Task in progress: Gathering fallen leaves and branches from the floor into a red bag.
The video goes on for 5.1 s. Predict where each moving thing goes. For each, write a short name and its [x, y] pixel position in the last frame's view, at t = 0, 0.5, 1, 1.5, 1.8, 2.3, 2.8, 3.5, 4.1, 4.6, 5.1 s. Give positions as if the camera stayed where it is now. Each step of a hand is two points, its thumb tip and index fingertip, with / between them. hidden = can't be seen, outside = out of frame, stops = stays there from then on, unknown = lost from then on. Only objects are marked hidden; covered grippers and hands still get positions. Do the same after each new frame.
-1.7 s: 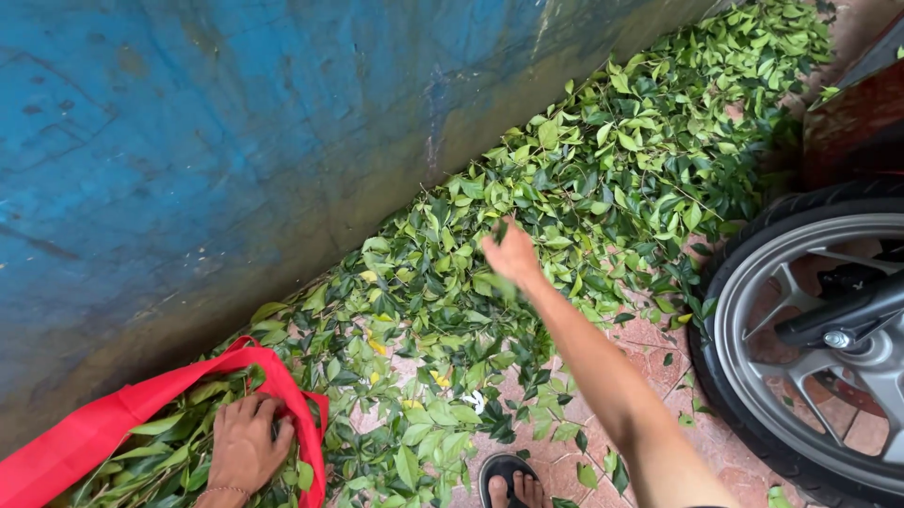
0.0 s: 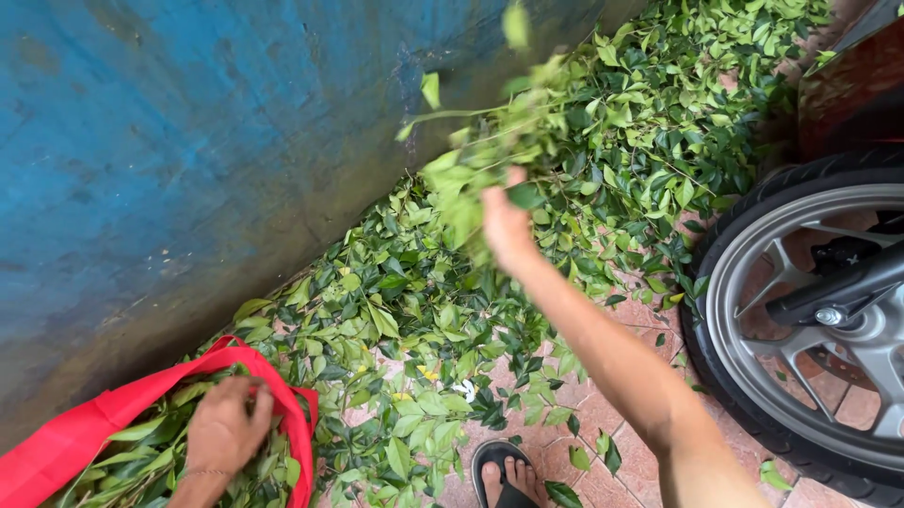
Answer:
red fabric bag: [162, 440] [142, 491] [161, 493] [119, 467] stops
large bunch of leafy twigs: [497, 148] [69, 423] [194, 485] [195, 480] [204, 465] hidden hidden hidden hidden hidden hidden
small leafy twig: hidden hidden hidden hidden hidden [499, 202] [494, 144] [345, 316] [371, 383] [354, 331] [318, 263]
left hand: [266, 394]/[258, 386] [20, 506]/outside outside/[1, 457] [196, 473]/[175, 444] [242, 471]/[190, 434] [202, 434]/[123, 447] [220, 422]/[183, 414] [374, 344]/[370, 335] [401, 406]/[407, 373] [361, 343]/[356, 332] [332, 283]/[316, 261]
right hand: [485, 188]/[488, 174] [118, 478]/[78, 436] outside outside/[225, 504] [385, 288]/[376, 265] [489, 227]/[487, 217] [535, 161]/[531, 149] [399, 282]/[386, 274] [349, 332]/[341, 333] [386, 300]/[378, 293] [457, 248]/[456, 238]

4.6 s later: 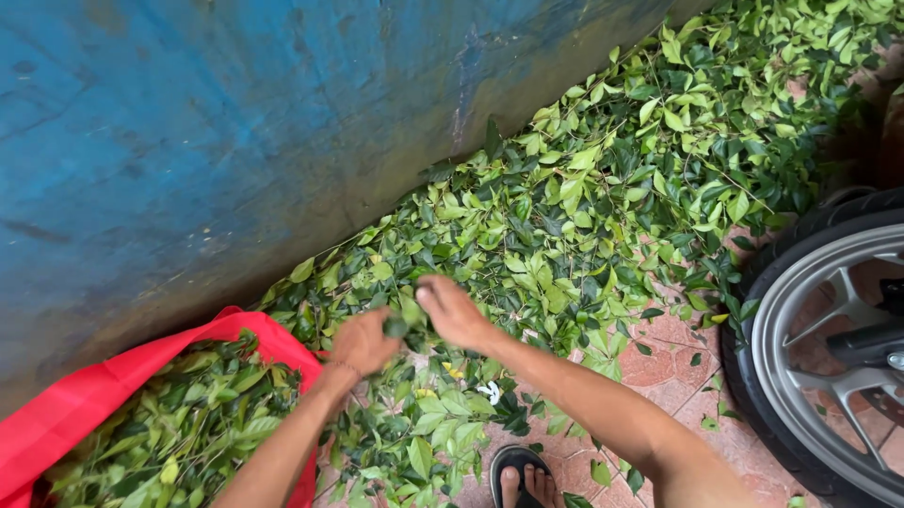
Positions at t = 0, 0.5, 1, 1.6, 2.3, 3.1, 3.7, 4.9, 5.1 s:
small leafy twig: [393, 317] [360, 245] [363, 216] hidden hidden hidden hidden hidden hidden
small bunch of leafy sprigs: hidden [513, 234] [520, 186] [408, 306] [367, 310] [152, 432] hidden hidden hidden
left hand: [398, 330]/[393, 318] [372, 266]/[359, 243] [375, 242]/[367, 233] [405, 294]/[411, 287] [370, 284]/[389, 272] [176, 456]/[141, 427] [140, 475]/[78, 448] [151, 398]/[80, 382] [129, 382]/[111, 371]
right hand: [428, 290]/[420, 282] [499, 245]/[499, 234] [512, 222]/[515, 212] [419, 267]/[415, 257] [357, 308]/[355, 237] [486, 320]/[475, 306] [437, 325]/[430, 307] [519, 220]/[513, 202] [532, 202]/[539, 191]

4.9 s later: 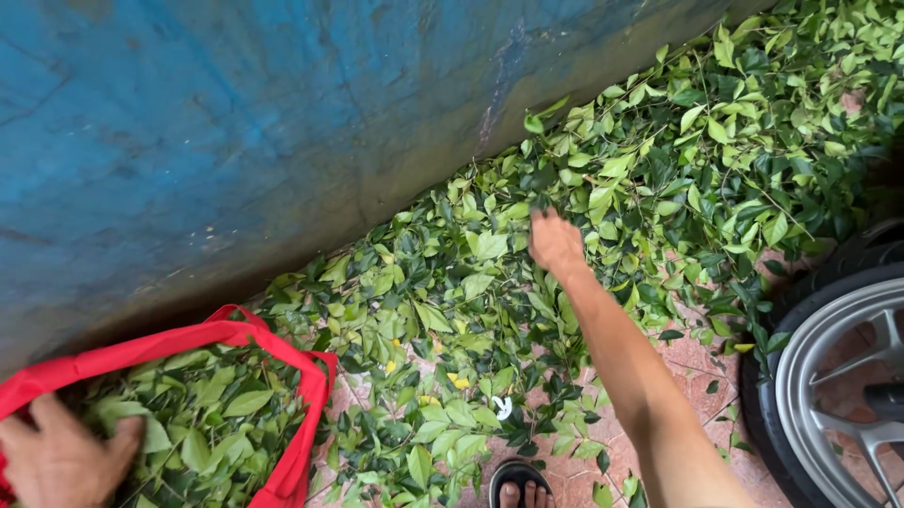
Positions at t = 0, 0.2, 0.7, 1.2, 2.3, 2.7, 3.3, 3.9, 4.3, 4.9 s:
long leafy branch: [636, 176] [636, 176] [663, 163] [783, 175] [582, 133] [598, 183] [539, 180] [484, 205] [528, 209] [463, 292]
left hand: [127, 420]/[47, 404] [103, 402]/[84, 388] [160, 403]/[132, 389] [249, 355]/[237, 345] [417, 332]/[407, 291] [400, 345]/[409, 330] [329, 351]/[338, 337] [259, 387]/[268, 368] [341, 428]/[359, 426] [428, 322]/[417, 295]
right hand: [543, 236]/[538, 215] [560, 218]/[568, 206] [657, 185]/[654, 184] outside/[886, 174] [476, 404]/[465, 366] [517, 375]/[510, 360] [479, 370]/[468, 377] [538, 310]/[544, 268] [496, 280]/[517, 260] [457, 361]/[466, 351]

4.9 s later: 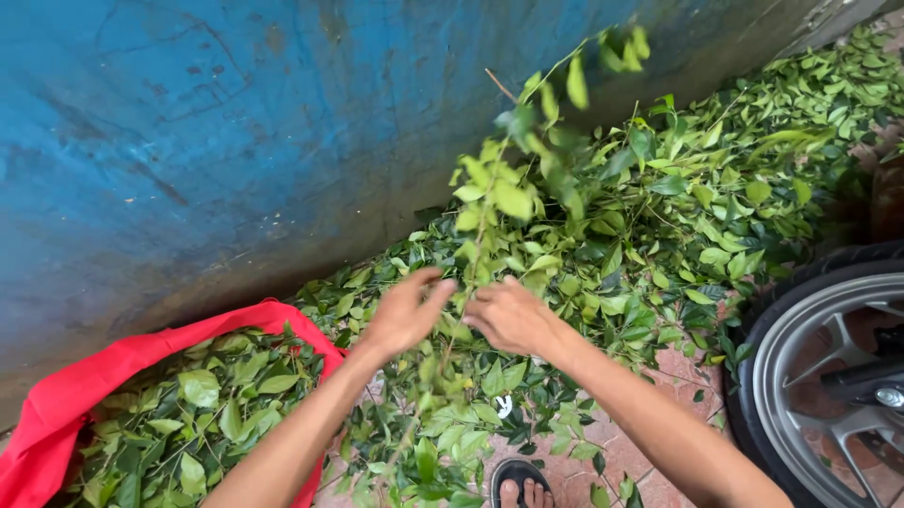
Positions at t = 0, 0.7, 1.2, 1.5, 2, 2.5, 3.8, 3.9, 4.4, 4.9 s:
long leafy branch: [473, 268] [424, 267] [459, 279] [448, 293] [444, 294] [449, 298] [480, 292] [481, 291] [455, 270] [434, 270]
left hand: [446, 286]/[436, 272] [416, 216]/[427, 225] [423, 300]/[438, 292] [415, 337]/[430, 303] [408, 324]/[415, 311] [410, 334]/[423, 327] [467, 332]/[474, 313] [475, 333]/[478, 310] [412, 298]/[420, 293] [396, 283]/[400, 282]
right hand: [467, 321]/[474, 316] [486, 334]/[499, 341] [482, 312]/[480, 282] [471, 294]/[472, 282] [492, 291]/[477, 272] [483, 294]/[478, 278] [496, 267]/[494, 267] [490, 263]/[486, 263] [499, 281]/[493, 260] [487, 306]/[486, 292]

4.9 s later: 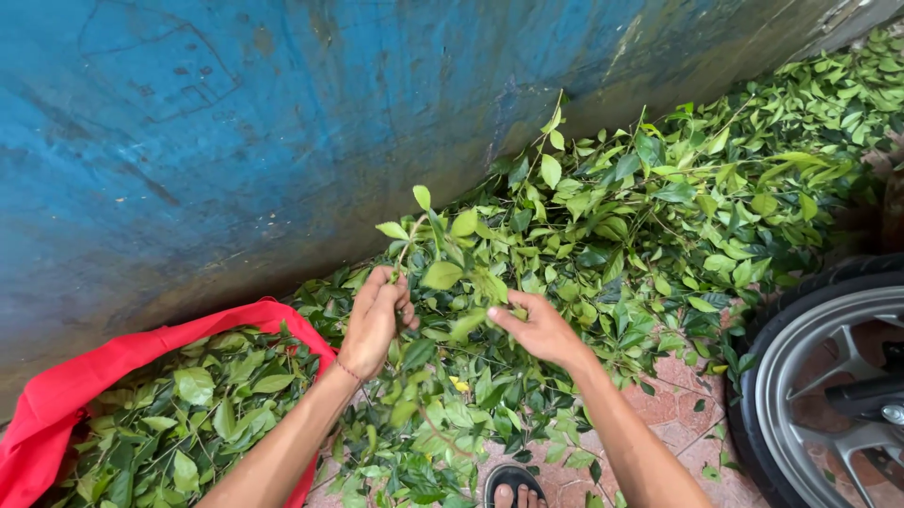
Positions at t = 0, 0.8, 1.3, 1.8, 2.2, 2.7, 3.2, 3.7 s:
long leafy branch: [438, 275] [465, 303] [469, 300] [528, 313] [476, 234] [471, 275] [465, 265] [497, 322]
left hand: [399, 288]/[403, 288] [444, 308]/[423, 308] [444, 303]/[421, 311] [480, 346]/[467, 356] [411, 268]/[410, 247] [436, 278]/[434, 233] [433, 290]/[434, 271] [473, 330]/[468, 315]
right hand: [491, 313]/[490, 298] [491, 318]/[498, 310] [501, 311]/[510, 309] [562, 235]/[556, 240] [582, 211]/[569, 224] [491, 262]/[496, 253] [506, 264]/[499, 237] [520, 323]/[511, 327]

